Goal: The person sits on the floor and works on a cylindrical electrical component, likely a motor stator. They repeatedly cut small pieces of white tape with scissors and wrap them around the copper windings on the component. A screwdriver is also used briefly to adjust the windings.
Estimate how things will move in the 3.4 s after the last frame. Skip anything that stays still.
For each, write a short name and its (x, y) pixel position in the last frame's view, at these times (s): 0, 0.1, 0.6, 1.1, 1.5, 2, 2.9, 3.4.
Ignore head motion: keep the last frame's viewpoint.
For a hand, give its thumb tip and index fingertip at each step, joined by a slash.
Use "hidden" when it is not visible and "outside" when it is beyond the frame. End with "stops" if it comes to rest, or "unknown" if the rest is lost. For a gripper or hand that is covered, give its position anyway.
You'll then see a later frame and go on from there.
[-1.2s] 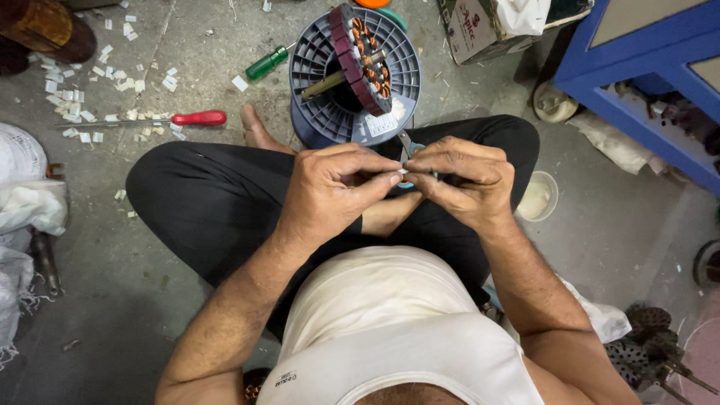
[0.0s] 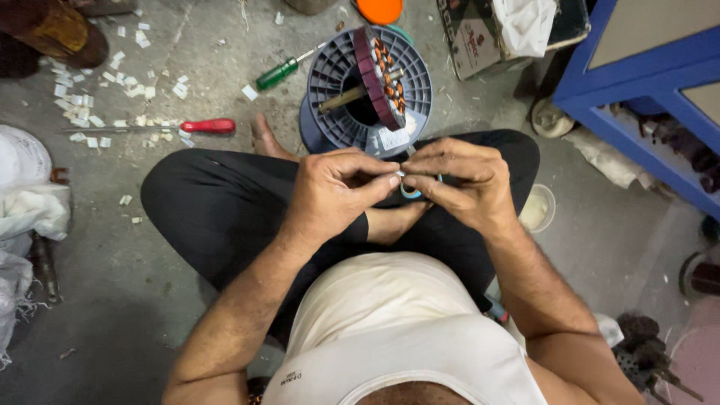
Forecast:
small white insulation piece: (399, 174) (401, 174) (402, 150) (396, 92) (394, 91) (395, 90) (388, 87) hidden
left hand: (394, 180)/(393, 167) (396, 178)/(394, 165) (392, 170)/(397, 154) (372, 114)/(363, 30) (379, 111)/(367, 37) (378, 111)/(366, 38) (371, 100)/(368, 37) (373, 100)/(367, 40)
right hand: (409, 182)/(410, 165) (411, 181)/(411, 168) (413, 167)/(412, 149) (405, 105)/(407, 89) (402, 107)/(408, 90) (401, 106)/(407, 92) (397, 113)/(398, 91) (396, 106)/(400, 91)

